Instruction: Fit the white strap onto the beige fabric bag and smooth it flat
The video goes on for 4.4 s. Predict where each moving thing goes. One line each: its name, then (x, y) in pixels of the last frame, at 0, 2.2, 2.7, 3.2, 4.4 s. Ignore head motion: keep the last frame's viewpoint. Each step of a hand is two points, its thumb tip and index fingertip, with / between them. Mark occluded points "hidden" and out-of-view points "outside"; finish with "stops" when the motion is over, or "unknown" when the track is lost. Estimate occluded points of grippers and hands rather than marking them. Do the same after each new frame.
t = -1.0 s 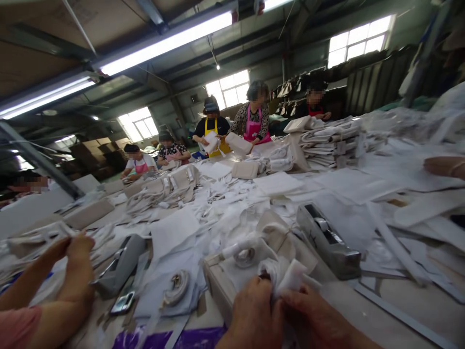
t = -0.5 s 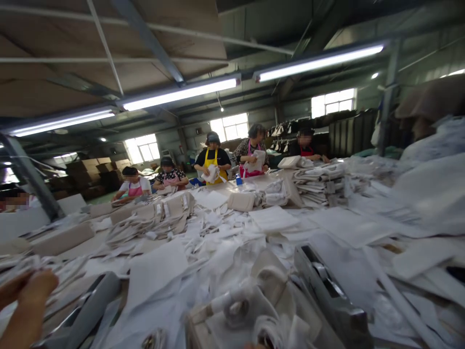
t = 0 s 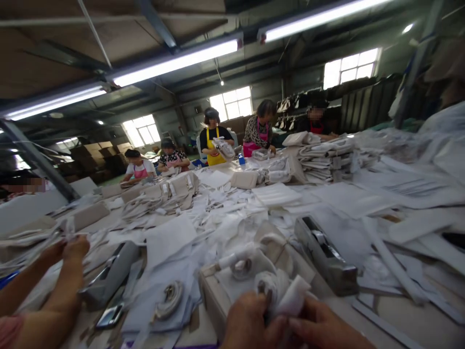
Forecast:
coiled strap with white wrap: (276, 292) (268, 293) (266, 293) (270, 302) (271, 299)
right hand: (292, 327)/(280, 318) (270, 297)/(267, 296) (267, 308)/(281, 306) (277, 307)/(270, 304) (291, 315)/(275, 309)

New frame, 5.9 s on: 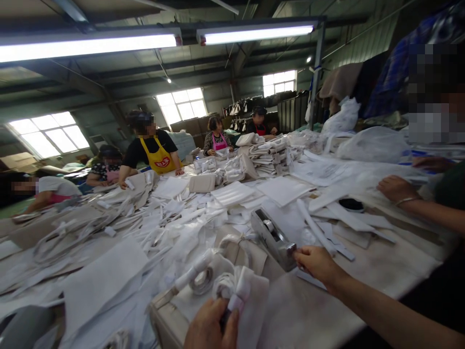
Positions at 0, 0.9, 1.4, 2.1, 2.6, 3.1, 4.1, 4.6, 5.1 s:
beige fabric bag: (203, 296) (203, 296) (203, 296) (203, 296) (203, 296) (203, 296) (214, 285) (221, 278) (225, 316)
left hand: (230, 310)/(233, 318) (233, 317)/(234, 323) (236, 319)/(237, 321) (238, 323)/(239, 322) (231, 315)/(234, 325) (234, 313)/(239, 332) unknown
right hand: (292, 254)/(299, 264) (255, 314)/(267, 332) (236, 307)/(252, 325) (239, 316)/(256, 325) (235, 311)/(238, 318) (233, 316)/(235, 324) unknown

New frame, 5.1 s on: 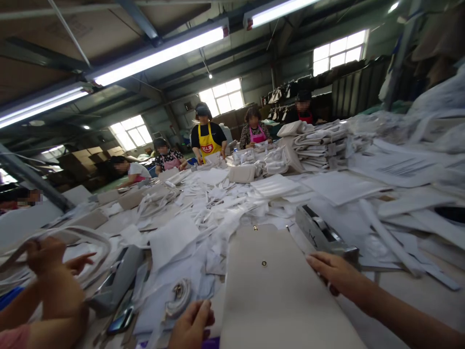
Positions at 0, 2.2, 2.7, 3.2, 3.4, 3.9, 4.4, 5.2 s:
beige fabric bag: (272, 291) (260, 281) stops
white foam sheet: (340, 186) (340, 186) (338, 183) (303, 185) (253, 233) (263, 267) (275, 261) (265, 267)
right hand: (307, 253)/(304, 258) (355, 235)/(337, 213) (331, 207)/(328, 209) (288, 202)/(293, 208) (270, 264)/(268, 268) (294, 281)/(286, 297) (275, 252)/(266, 253) (266, 282)/(252, 258)

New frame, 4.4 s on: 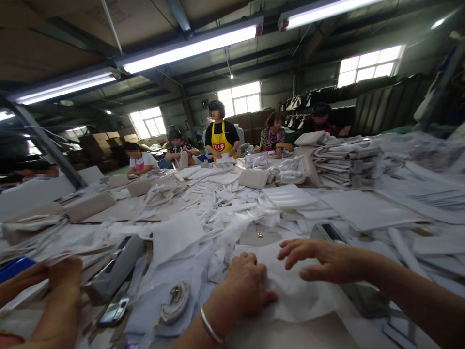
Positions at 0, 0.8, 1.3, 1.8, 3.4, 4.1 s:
white foam sheet: (287, 283) (275, 286) (281, 290) stops
white foam strip: hidden hidden hidden hidden (230, 210) (256, 255)
left hand: (277, 301)/(266, 275) (286, 286)/(281, 260) (292, 300)/(285, 265) (292, 306)/(286, 265) (275, 303)/(279, 282) (291, 314)/(279, 268)
right hand: (300, 278)/(286, 276) (278, 308)/(262, 274) (292, 291)/(281, 259) (278, 293)/(273, 263) (213, 231)/(216, 227) (279, 259)/(274, 263)

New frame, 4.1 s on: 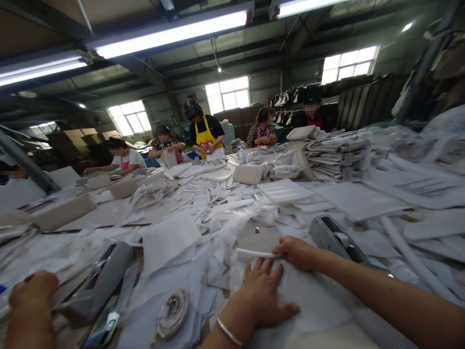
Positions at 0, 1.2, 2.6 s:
beige fabric bag: (283, 301) (283, 287) (285, 337)
white foam sheet: (291, 296) (291, 296) (292, 309)
white foam strip: (258, 254) (250, 260) hidden
left hand: (303, 316)/(284, 266) (302, 310)/(281, 265) (256, 306)/(243, 293)
right hand: (282, 256)/(277, 261) (253, 236)/(255, 231) (275, 280)/(284, 295)

